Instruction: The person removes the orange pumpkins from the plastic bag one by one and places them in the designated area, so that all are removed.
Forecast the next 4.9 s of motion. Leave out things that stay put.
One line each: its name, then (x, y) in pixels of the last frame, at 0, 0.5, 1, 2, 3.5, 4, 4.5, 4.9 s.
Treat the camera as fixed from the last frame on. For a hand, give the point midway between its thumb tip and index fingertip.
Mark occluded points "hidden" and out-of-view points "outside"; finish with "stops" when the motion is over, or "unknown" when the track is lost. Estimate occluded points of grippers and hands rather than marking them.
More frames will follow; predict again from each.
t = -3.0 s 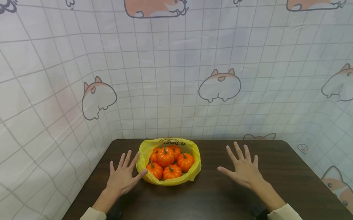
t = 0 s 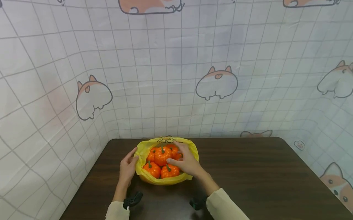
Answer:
small orange pumpkin: (163, 156) (163, 156) (163, 156) (163, 156) (174, 150) (185, 145) (195, 139) (201, 136)
right hand: (170, 149) (166, 150) (166, 152) (166, 153) (176, 148) (187, 143) (196, 139) (202, 135)

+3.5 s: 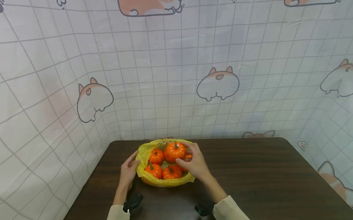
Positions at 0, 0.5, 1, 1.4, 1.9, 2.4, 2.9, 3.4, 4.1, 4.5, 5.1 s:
small orange pumpkin: (175, 152) (187, 146) (196, 141) (203, 138) (208, 138) (211, 142) (214, 146) (217, 148) stops
right hand: (177, 149) (188, 144) (197, 140) (203, 136) (208, 137) (211, 141) (214, 143) (218, 146) stops

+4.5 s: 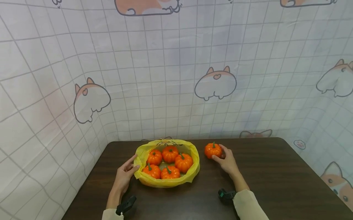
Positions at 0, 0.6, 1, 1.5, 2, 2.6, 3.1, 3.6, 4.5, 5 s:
right hand: (214, 148) (214, 148) (215, 148) (216, 149) (214, 140) (190, 146) (183, 153) (184, 155) (185, 159) (185, 159)

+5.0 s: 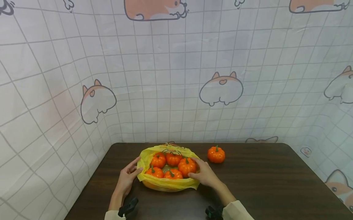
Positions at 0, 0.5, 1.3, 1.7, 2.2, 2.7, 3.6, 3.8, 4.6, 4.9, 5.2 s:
small orange pumpkin: (187, 167) (188, 167) (189, 164) (191, 160) (193, 157) (195, 155) (210, 147) (213, 145) (227, 143) (230, 143) (233, 144)
right hand: (188, 164) (189, 164) (189, 159) (191, 156) (193, 154) (196, 151) (211, 144) (214, 143) (227, 139) (230, 140) (232, 141)

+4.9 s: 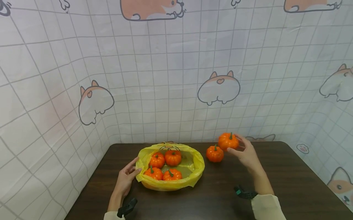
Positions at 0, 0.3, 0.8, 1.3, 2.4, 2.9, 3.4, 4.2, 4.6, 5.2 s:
small orange pumpkin: (228, 142) (231, 143) (234, 146) (234, 152) stops
right hand: (228, 139) (231, 140) (233, 142) (234, 148) (233, 151) (232, 150) (232, 150) (232, 150) (233, 150) (236, 151)

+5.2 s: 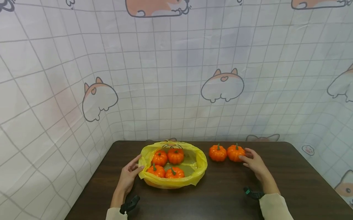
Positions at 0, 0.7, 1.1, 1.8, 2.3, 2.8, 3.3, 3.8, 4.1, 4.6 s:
right hand: (239, 150) (231, 139) (213, 142) (190, 157) (182, 162) (180, 161) (177, 166) (176, 169) (175, 171) (175, 172)

